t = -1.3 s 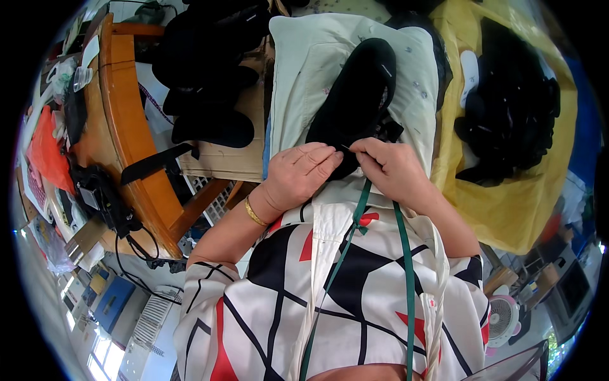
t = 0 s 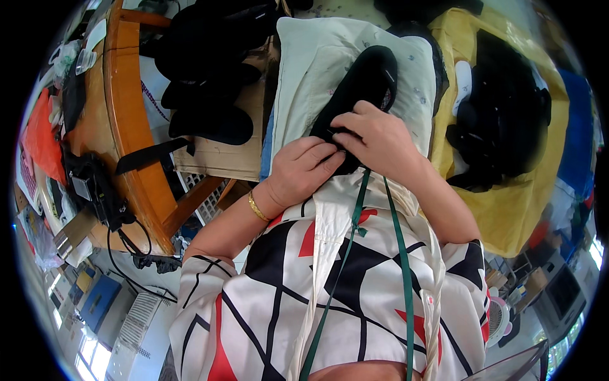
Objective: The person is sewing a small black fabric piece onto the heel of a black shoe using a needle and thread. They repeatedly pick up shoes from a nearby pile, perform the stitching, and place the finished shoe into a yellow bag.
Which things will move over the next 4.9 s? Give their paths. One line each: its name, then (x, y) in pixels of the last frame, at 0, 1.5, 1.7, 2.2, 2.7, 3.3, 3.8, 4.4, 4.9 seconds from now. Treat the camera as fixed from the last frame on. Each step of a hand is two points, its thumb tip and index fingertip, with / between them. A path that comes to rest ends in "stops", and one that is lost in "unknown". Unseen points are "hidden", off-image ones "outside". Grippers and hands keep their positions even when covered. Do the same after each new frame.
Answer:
black cloth shoe: (360, 95) (358, 100) (359, 101) (357, 100) (358, 99) (359, 96) (363, 93) (373, 89) (346, 124)
needle with black thread: hidden (344, 151) (344, 151) (339, 150) (339, 146) (329, 135) hidden hidden hidden
left hand: (329, 166)/(341, 155) (324, 153)/(330, 146) (325, 152)/(331, 145) (323, 155)/(331, 146) (329, 155)/(333, 146) (329, 161)/(334, 148) (328, 164)/(336, 150) (330, 164)/(340, 152) (328, 160)/(334, 147)
right hand: (345, 135)/(342, 126) (359, 160)/(354, 154) (360, 160)/(353, 153) (349, 161)/(350, 152) (345, 151)/(351, 150) (340, 142)/(346, 141) (340, 140)/(344, 137) (321, 114)/(327, 111) (360, 41)/(352, 62)

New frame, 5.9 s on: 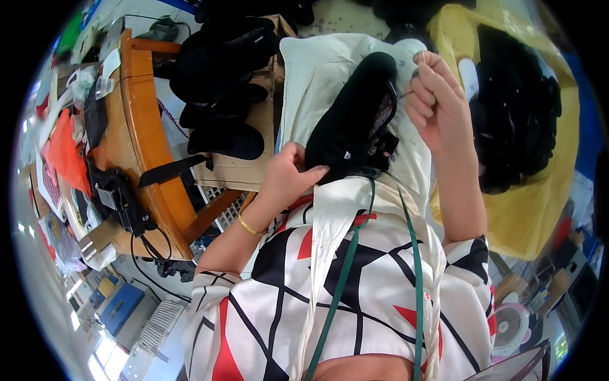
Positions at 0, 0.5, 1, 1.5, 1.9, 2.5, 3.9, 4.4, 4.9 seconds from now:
black cloth shoe: (350, 116) (299, 102) (317, 119) (318, 114) (318, 115) (322, 116) (324, 117) (314, 121) (313, 121)
needle with black thread: (422, 57) (423, 109) (428, 95) (379, 63) hidden hidden hidden (305, 94) (306, 95)
small black fabric bow with silver bead: (347, 155) (274, 89) (300, 93) (300, 94) (300, 94) (307, 92) hidden (294, 97) (297, 97)
left hand: (325, 170)/(305, 160) (261, 52)/(279, 43) (296, 66)/(299, 57) (303, 90)/(284, 96) (303, 102)/(288, 93) (310, 99)/(294, 94) (309, 81)/(286, 90) (297, 88)/(295, 94) (297, 88)/(292, 97)
right hand: (423, 64)/(415, 58) (433, 86)/(437, 89) (433, 92)/(433, 91) (388, 57)/(384, 60) (359, 105)/(370, 104) (362, 138)/(377, 150) (359, 197)/(353, 195) (321, 105)/(321, 104) (319, 103)/(320, 102)

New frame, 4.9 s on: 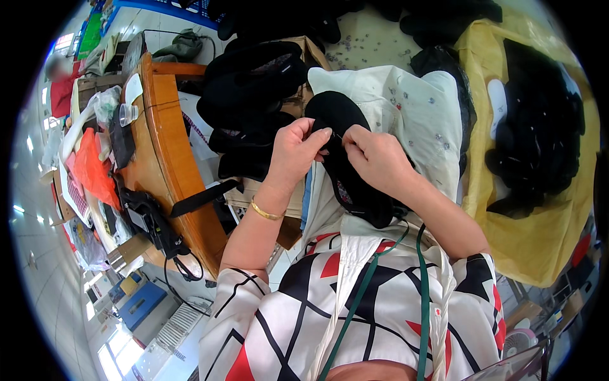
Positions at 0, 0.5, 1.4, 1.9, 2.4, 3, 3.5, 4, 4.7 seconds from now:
black cloth shoe: (344, 164) (347, 164) (350, 164) (349, 165) (349, 166) (358, 165) (358, 160) (356, 161) (351, 159)
needle with black thread: (338, 136) (337, 135) (338, 135) (338, 135) (340, 134) (401, 125) (448, 121) (370, 116) (354, 96)
left hand: (329, 129)/(324, 138) (325, 127)/(324, 134) (326, 126)/(325, 132) (327, 126)/(327, 132) (327, 125)/(329, 130) (336, 128)/(334, 132) (337, 126)/(331, 136) (329, 126)/(328, 115) (334, 130)/(332, 107)
right hand: (351, 146)/(351, 144) (351, 144)/(353, 141) (349, 142)/(350, 139) (350, 141)/(350, 138) (347, 138)/(352, 133) (345, 99)/(349, 109) (454, 102)/(451, 102) (376, 116)/(374, 109) (374, 98)/(373, 114)

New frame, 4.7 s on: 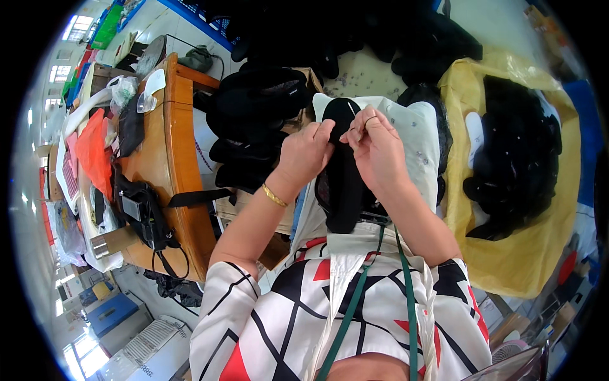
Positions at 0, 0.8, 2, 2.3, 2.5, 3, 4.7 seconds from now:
black cloth shoe: (343, 170) (348, 218) (344, 222) (346, 220) (353, 217) (354, 215) (345, 225)
needle with black thread: (351, 110) (403, 200) hidden hidden (400, 178) (407, 179) hidden
left hand: (329, 144)/(331, 123) (365, 182)/(369, 176) (363, 193)/(362, 197) (358, 192)/(357, 196) (358, 194)/(351, 197) (364, 195)/(352, 187) (366, 195)/(364, 198)
right hand: (366, 113)/(365, 124) (401, 192)/(403, 192) (369, 195)/(369, 192) (388, 187)/(387, 186) (403, 181)/(406, 179) (408, 185)/(411, 182) (380, 194)/(381, 192)

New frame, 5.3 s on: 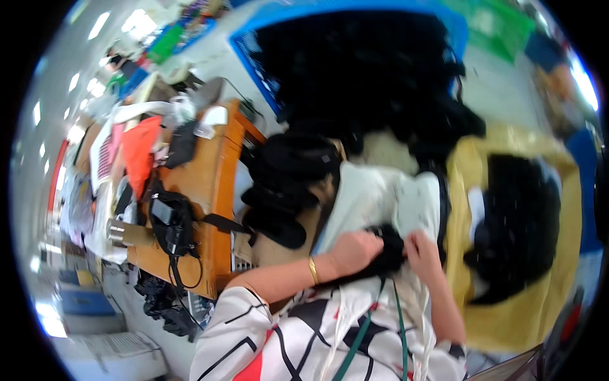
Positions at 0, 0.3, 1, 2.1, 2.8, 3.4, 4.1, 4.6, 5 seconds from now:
small metal scissors: hidden hidden hidden (410, 295) (390, 254) (388, 252) (388, 252) (419, 298) (419, 298)
left hand: (378, 250)/(373, 249) (377, 247)/(374, 244) (382, 243)/(378, 242) (379, 238)/(375, 235) (377, 240)/(376, 242) stops
right hand: (408, 240)/(409, 242) (405, 233)/(406, 235) (426, 220)/(434, 214) (412, 292)/(405, 284) (388, 258)/(397, 255) (385, 256)/(396, 257) (385, 255)/(396, 256) (427, 257)/(444, 237) (416, 227)/(437, 219)

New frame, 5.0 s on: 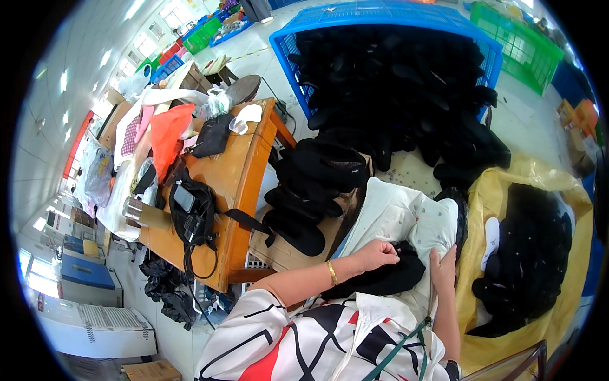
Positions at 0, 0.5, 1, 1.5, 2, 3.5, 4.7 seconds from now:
black cloth shoe: (379, 277) (380, 277) (391, 274) (392, 279) (382, 260) hidden hidden
small black fabric bow with silver bead: hidden hidden hidden hidden hidden (394, 255) (378, 274)
left hand: (398, 260)/(396, 261) (397, 256)/(394, 257) (392, 273)/(389, 272) (386, 286)/(383, 280) (384, 269)/(381, 269) (394, 261)/(395, 252) (380, 283)/(379, 276)
right hand: (435, 251)/(455, 246) (432, 249)/(434, 251) (457, 247)/(453, 250) (449, 260)/(446, 261) (404, 272)/(413, 280) (417, 256)/(409, 264) (389, 277)/(394, 282)

